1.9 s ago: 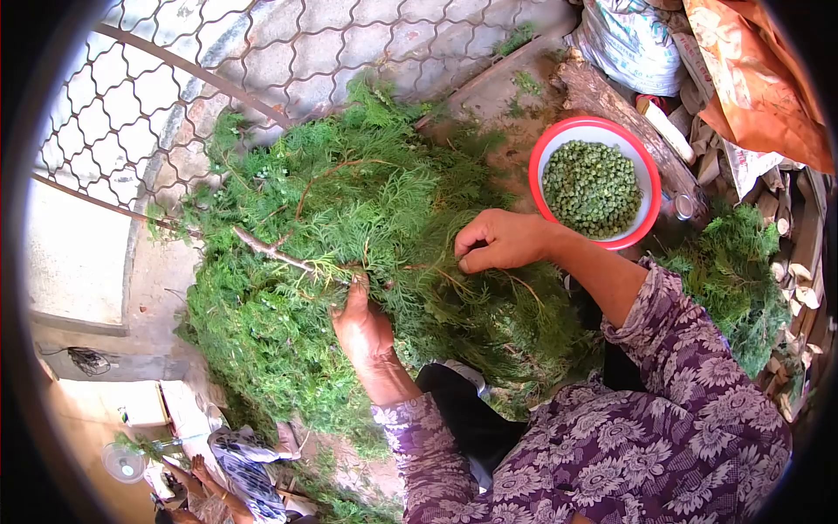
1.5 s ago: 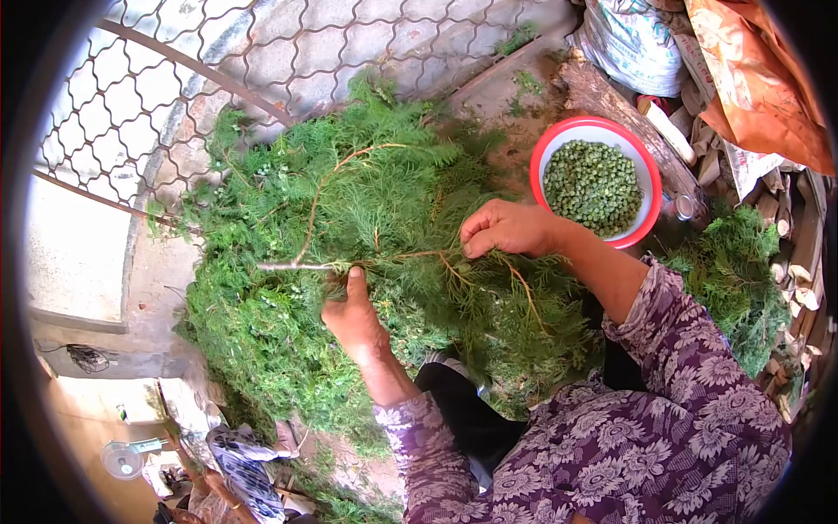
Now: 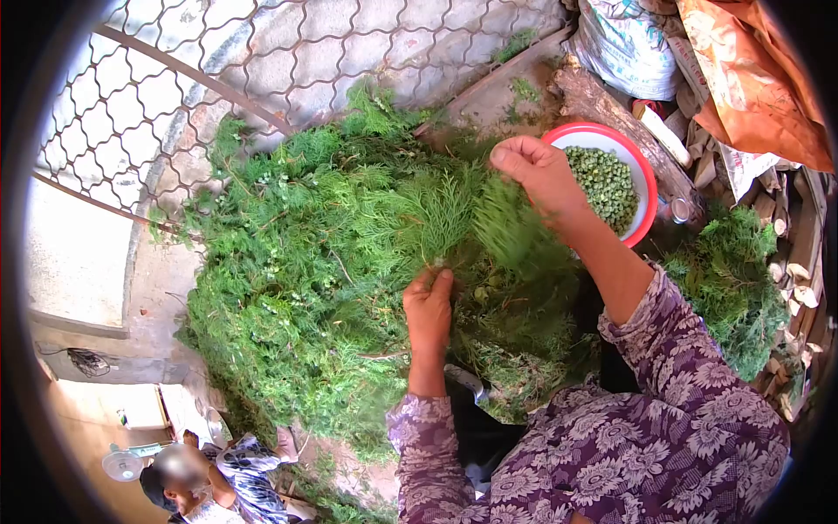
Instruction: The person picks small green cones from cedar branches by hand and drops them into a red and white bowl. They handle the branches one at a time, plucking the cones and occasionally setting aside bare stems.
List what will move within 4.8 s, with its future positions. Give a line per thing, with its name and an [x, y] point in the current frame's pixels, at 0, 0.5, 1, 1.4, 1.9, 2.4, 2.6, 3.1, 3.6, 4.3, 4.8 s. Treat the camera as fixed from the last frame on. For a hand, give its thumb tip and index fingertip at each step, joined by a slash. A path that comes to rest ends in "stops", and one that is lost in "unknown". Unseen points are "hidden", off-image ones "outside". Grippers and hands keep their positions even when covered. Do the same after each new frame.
leafy cedar branch with green cones: [461, 252] [456, 242] [456, 242] [460, 253] [457, 260] [455, 264] [455, 266] [443, 260] [430, 252] [420, 254] [443, 237]
left hand: [447, 270]/[452, 269] [457, 271]/[457, 264] [460, 278]/[460, 271] [451, 279]/[457, 278] [426, 275]/[429, 269] [423, 280]/[422, 276] [421, 283]/[421, 279] [416, 277]/[419, 275] [404, 273]/[410, 268] [410, 275]/[405, 266] [464, 290]/[442, 260]
right hand: [496, 156]/[494, 155] [464, 274]/[462, 261] [463, 274]/[466, 261] [491, 210]/[487, 220] [558, 142]/[559, 121] [523, 161]/[527, 146] [523, 161]/[525, 147] [510, 158]/[513, 147] [462, 296]/[464, 273] [467, 280]/[464, 262] [463, 275]/[464, 261]

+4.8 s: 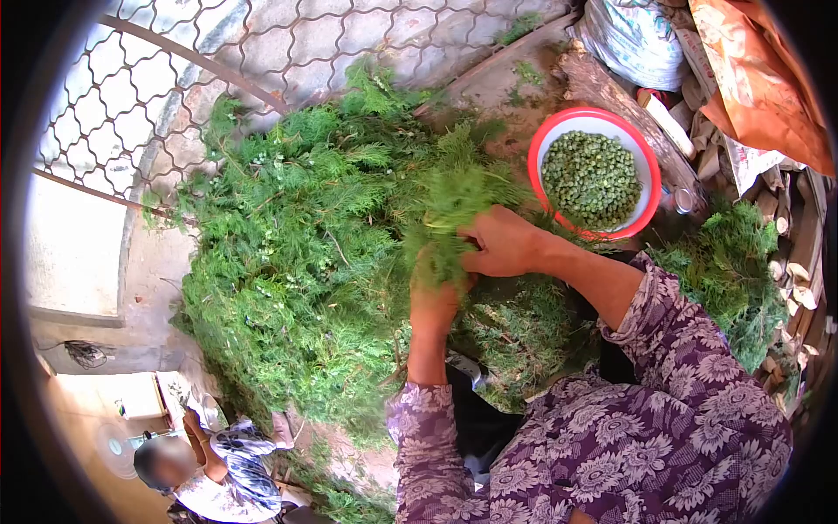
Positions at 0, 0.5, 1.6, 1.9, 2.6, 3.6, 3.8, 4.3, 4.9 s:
leafy cedar branch with green cones: [445, 216] [445, 221] [436, 223] [436, 223] [431, 228] [435, 219] [437, 222] [441, 211] [436, 220]
left hand: [465, 272]/[443, 241] [469, 264]/[463, 243] [446, 254]/[448, 249] [451, 255]/[448, 244] [450, 263]/[444, 248] [448, 261]/[442, 247] [456, 262]/[446, 243] [454, 257]/[441, 242] [438, 246]/[445, 243]
right hand: [466, 257]/[466, 242] [468, 241]/[482, 251] [466, 270]/[469, 239] [465, 257]/[473, 239] [469, 232]/[480, 257] [469, 261]/[465, 248] [466, 251]/[472, 245] [482, 296]/[492, 304] [463, 252]/[464, 233]

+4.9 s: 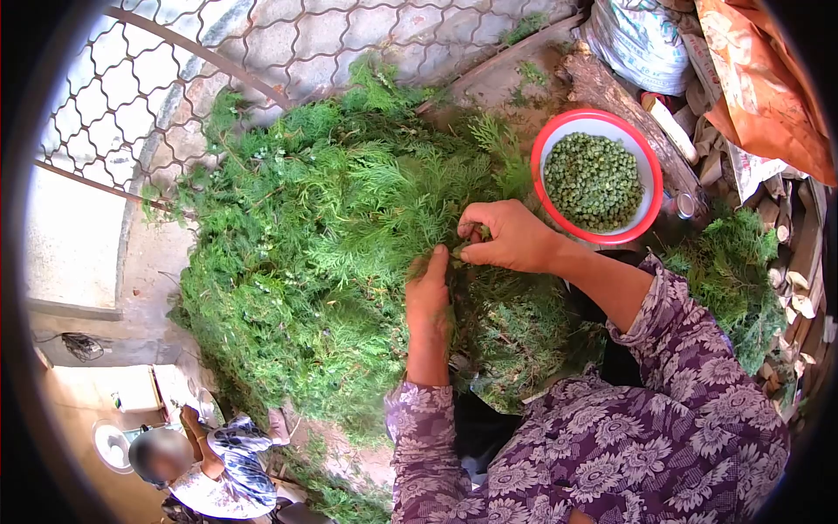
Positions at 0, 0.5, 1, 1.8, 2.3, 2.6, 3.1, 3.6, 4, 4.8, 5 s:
leafy cedar branch with green cones: [439, 220] [434, 221] [433, 223] [434, 224] [414, 226] [417, 222] [435, 211] [428, 214] [421, 207] [402, 230] [412, 227]
left hand: [440, 246]/[447, 243] [449, 251]/[452, 249] [444, 252]/[450, 249] [441, 249]/[445, 250] [430, 257]/[437, 258] [427, 253]/[432, 250] [445, 242]/[448, 236] [430, 240]/[435, 238] [411, 236]/[416, 235] [382, 243]/[391, 236] [392, 240]/[405, 233]
right hand: [466, 253]/[467, 234] [471, 265]/[474, 251] [483, 240]/[469, 246] [475, 264]/[479, 257] [484, 269]/[491, 284] [468, 243]/[458, 246] [467, 262]/[479, 246] [537, 147]/[530, 147] [603, 127]/[610, 112] [492, 181]/[489, 178] [466, 257]/[458, 246]

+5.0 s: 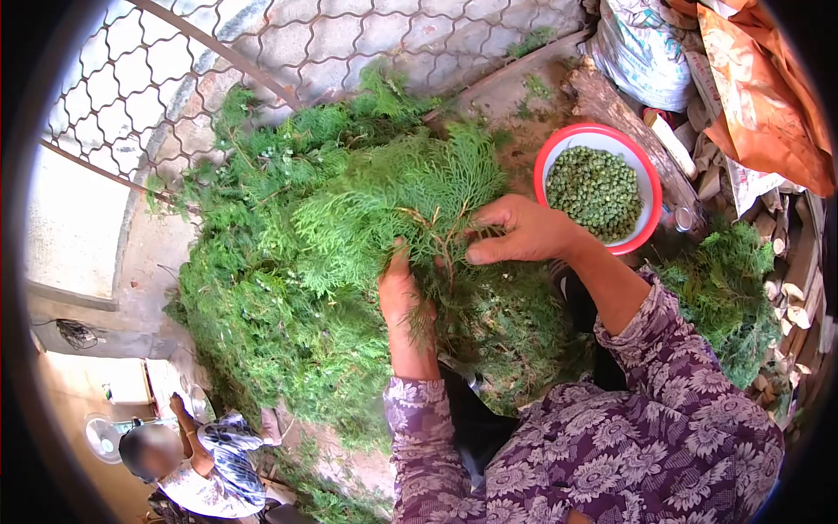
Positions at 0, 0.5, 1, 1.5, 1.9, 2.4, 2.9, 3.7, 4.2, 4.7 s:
leafy cedar branch with green cones: [422, 229] [438, 214] [447, 212] [427, 214] [427, 241] [462, 236] [463, 230] [468, 238] [467, 239] [472, 243]
left hand: [401, 240]/[414, 235] [479, 250]/[455, 223] [481, 257]/[446, 236] [460, 261]/[436, 241] [414, 264]/[413, 259] [459, 263]/[457, 250] [428, 235]/[425, 225] [461, 242]/[463, 236] [467, 249]/[468, 241] [471, 250]/[477, 246]
right hand: [474, 257]/[467, 248] [482, 237]/[480, 229] [478, 244]/[473, 242] [495, 231]/[485, 244] [567, 131]/[575, 112] [485, 208]/[478, 204] [482, 202]/[509, 218] [470, 239]/[462, 220] [465, 251]/[471, 233] [472, 253]/[471, 244]

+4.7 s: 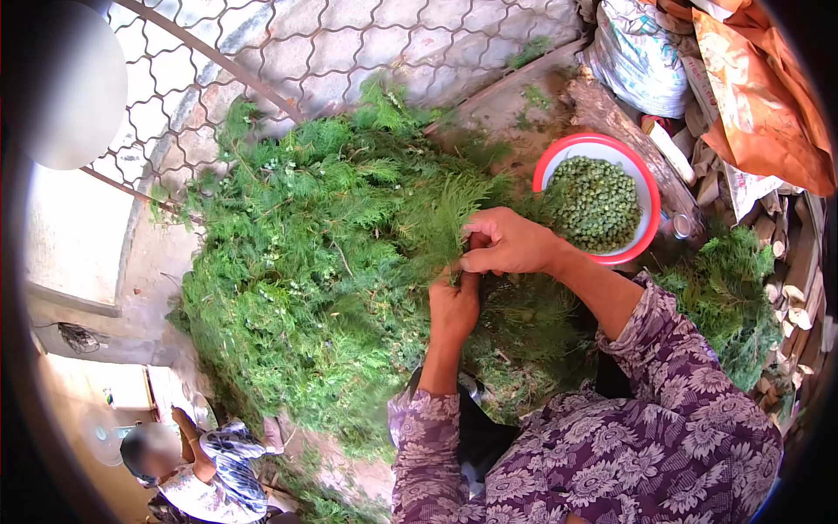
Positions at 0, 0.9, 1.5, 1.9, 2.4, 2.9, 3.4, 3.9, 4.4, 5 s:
leafy cedar branch with green cones: [471, 255] [449, 257] [453, 251] [457, 246] [462, 244] [477, 255] [475, 268] [475, 280] [455, 267] [463, 249]
left hand: [470, 262]/[476, 257] [417, 257]/[425, 244] [429, 256]/[436, 248] [431, 256]/[437, 248] [462, 264]/[459, 251] [480, 282]/[474, 273] [443, 265]/[443, 259] [424, 267]/[436, 260] [414, 264]/[429, 250] [393, 263]/[402, 254]
right hand: [471, 265]/[470, 256] [541, 141]/[541, 141] [490, 261]/[488, 233] [485, 272]/[481, 245] [479, 259]/[482, 242] [524, 141]/[531, 157] [592, 136]/[592, 131] [544, 183]/[545, 172] [459, 303]/[454, 279] [458, 256]/[477, 243]

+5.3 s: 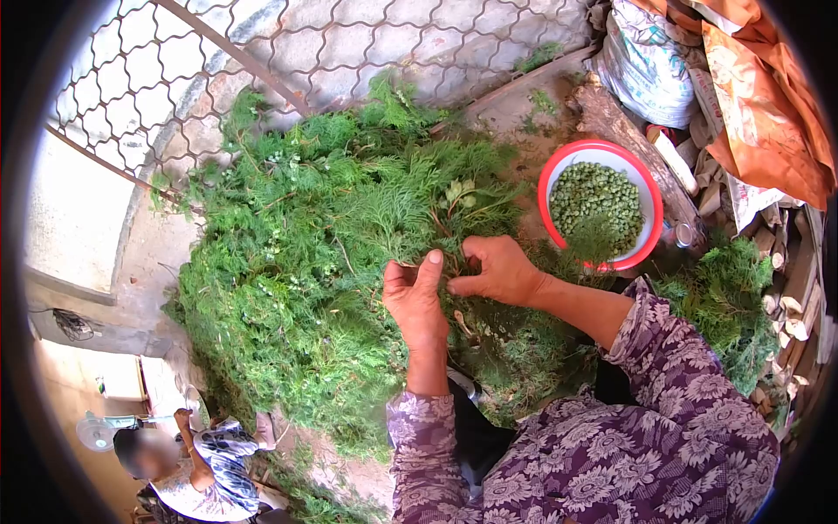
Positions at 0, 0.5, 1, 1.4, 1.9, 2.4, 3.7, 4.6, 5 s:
leafy cedar branch with green cones: [465, 255] [464, 264] [458, 274] [470, 287] [478, 286] [482, 288] stops
left hand: [431, 254]/[423, 253] [419, 260]/[413, 250] [427, 257]/[420, 254] [429, 257]/[425, 260] [451, 259]/[444, 256] [459, 260]/[456, 249] [472, 265]/[470, 258] [472, 259]/[483, 258] [460, 254]/[472, 257]
right hand: [456, 288]/[477, 271] [453, 295]/[476, 279] [456, 302]/[477, 286] [472, 246]/[474, 229] [483, 257]/[479, 239] [479, 261]/[482, 248] [479, 248]/[474, 232] [495, 240]/[499, 250] [507, 213]/[501, 212]

